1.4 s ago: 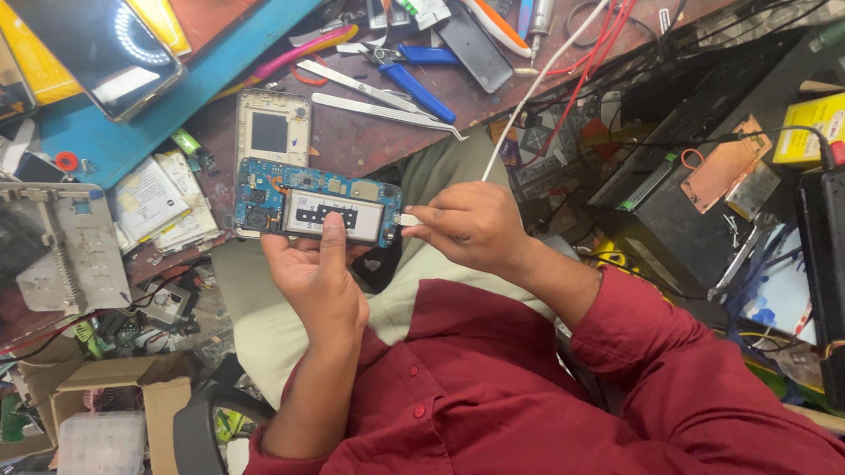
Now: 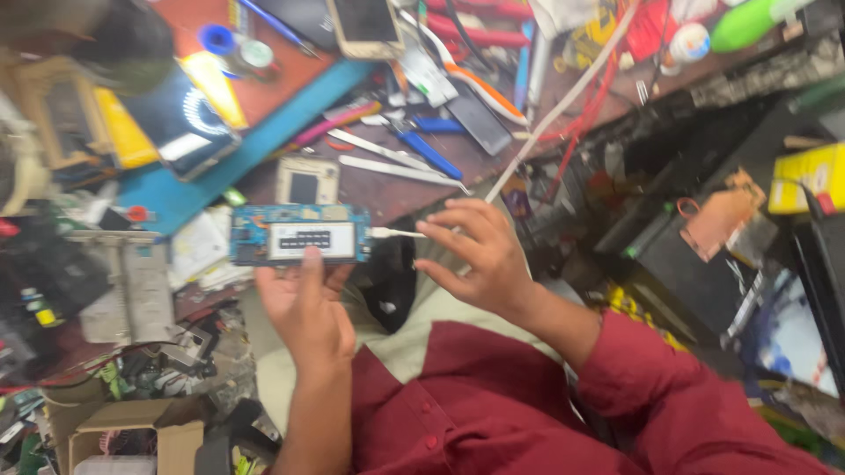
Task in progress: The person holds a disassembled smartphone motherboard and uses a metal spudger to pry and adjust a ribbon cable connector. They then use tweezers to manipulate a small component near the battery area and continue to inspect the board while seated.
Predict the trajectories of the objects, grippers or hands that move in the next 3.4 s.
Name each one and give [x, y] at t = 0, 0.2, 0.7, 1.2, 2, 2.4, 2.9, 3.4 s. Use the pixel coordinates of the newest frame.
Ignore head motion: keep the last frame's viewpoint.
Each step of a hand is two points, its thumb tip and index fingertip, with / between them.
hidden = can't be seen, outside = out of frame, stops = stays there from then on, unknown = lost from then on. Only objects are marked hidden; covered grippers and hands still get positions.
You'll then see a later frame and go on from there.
disassembled smartphone with blue motherboard: [300, 235] [304, 223] [304, 212] [314, 209] [318, 191] stops
left hand: [315, 250]/[280, 231] [320, 238]/[290, 223] [324, 228]/[299, 218] [325, 225]/[314, 215] [330, 229]/[325, 218] [357, 244]/[348, 207] [427, 266]/[422, 240] [424, 265]/[427, 253]
right hand: [420, 264]/[422, 227] [420, 263]/[418, 225] [430, 241]/[422, 212] [432, 234]/[426, 201] [431, 222]/[441, 174] [426, 226]/[434, 180] [433, 239]/[408, 217] [421, 255]/[404, 242]

